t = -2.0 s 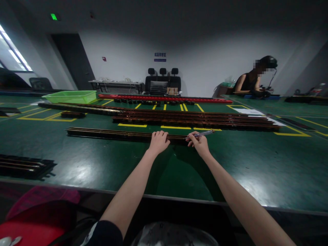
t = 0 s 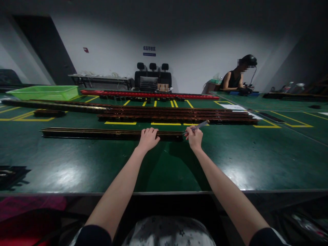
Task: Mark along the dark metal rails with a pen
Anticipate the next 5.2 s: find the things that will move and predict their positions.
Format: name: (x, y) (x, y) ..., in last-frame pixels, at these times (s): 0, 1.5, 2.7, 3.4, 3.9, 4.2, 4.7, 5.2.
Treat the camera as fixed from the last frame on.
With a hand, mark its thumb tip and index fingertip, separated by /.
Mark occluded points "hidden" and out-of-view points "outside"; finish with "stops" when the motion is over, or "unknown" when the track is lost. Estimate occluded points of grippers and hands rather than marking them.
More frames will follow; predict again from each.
bundle of dark metal rails: (114, 135) (114, 135) (121, 135) (134, 135) (143, 136) (147, 135) (157, 137) (164, 137)
gray marker pen: (197, 128) (200, 126) (172, 139) (183, 132) (170, 139) (177, 133) (184, 132) (170, 138)
left hand: (158, 136)/(158, 131) (158, 136)/(158, 131) (163, 136)/(163, 132) (158, 131)/(153, 131) (163, 132)/(161, 133) (159, 131)/(156, 131) (157, 130)/(151, 132) (162, 132)/(158, 134)
right hand: (187, 127)/(186, 131) (189, 127)/(188, 129) (171, 137)/(171, 135) (182, 132)/(183, 131) (170, 138)/(169, 135) (177, 133)/(177, 132) (183, 132)/(184, 132) (168, 135)/(168, 135)

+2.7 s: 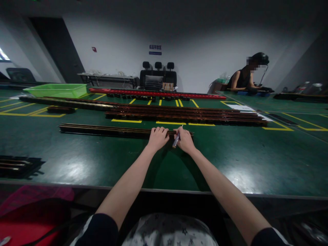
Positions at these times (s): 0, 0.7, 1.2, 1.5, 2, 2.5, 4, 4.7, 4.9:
bundle of dark metal rails: (127, 133) (140, 133) (148, 134) (152, 134) (162, 135) (169, 136) (192, 138) (205, 139) (208, 139)
gray marker pen: (177, 138) (188, 131) (174, 138) (182, 132) (189, 131) (175, 138) (175, 138) (190, 130) (194, 129)
left hand: (168, 135)/(168, 131) (163, 130)/(158, 130) (168, 131)/(166, 132) (164, 129)/(161, 130) (162, 129)/(156, 131) (167, 131)/(163, 132) (161, 128)/(161, 133) (152, 127)/(151, 132) (148, 128)/(149, 131)
right hand: (176, 136)/(176, 134) (187, 131)/(188, 130) (174, 137)/(174, 134) (182, 133)/(182, 132) (188, 132)/(189, 132) (173, 134)/(173, 134) (172, 133)/(173, 134) (190, 127)/(190, 130) (194, 127)/(193, 129)

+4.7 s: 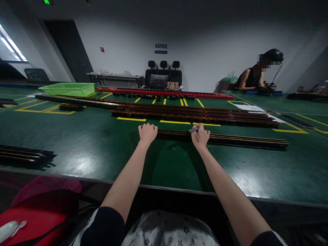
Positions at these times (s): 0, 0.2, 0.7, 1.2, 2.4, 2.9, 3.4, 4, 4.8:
bundle of dark metal rails: (210, 139) (213, 140) (218, 140) stops
gray marker pen: (195, 129) (198, 129) (208, 129) (210, 127) (169, 128) (171, 125) stops
right hand: (195, 127)/(195, 129) (199, 127)/(198, 129) (207, 128)/(207, 128) (203, 119)/(197, 123) (158, 132)/(159, 132) (160, 129)/(161, 131) stops

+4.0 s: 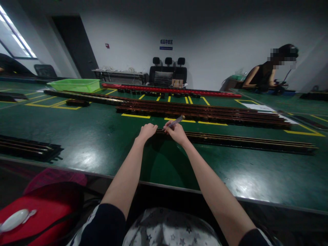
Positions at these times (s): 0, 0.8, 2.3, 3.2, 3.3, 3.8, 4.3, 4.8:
gray marker pen: (175, 122) (177, 122) (182, 120) stops
left hand: (156, 126)/(155, 133) (157, 124)/(156, 133) (158, 126)/(156, 134) (158, 126)/(157, 134) (158, 126)/(157, 134) (158, 126)/(156, 133) (154, 126)/(152, 133) (156, 124)/(156, 126)
right hand: (164, 127)/(165, 128) (166, 126)/(167, 128) (172, 125)/(172, 127) (171, 126)/(171, 127) (171, 125)/(171, 127) stops

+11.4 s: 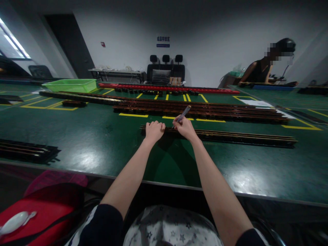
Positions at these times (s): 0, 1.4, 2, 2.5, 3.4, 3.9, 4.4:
bundle of dark metal rails: (215, 136) (210, 136) (209, 135) (210, 136) (210, 136) (207, 136) (206, 135)

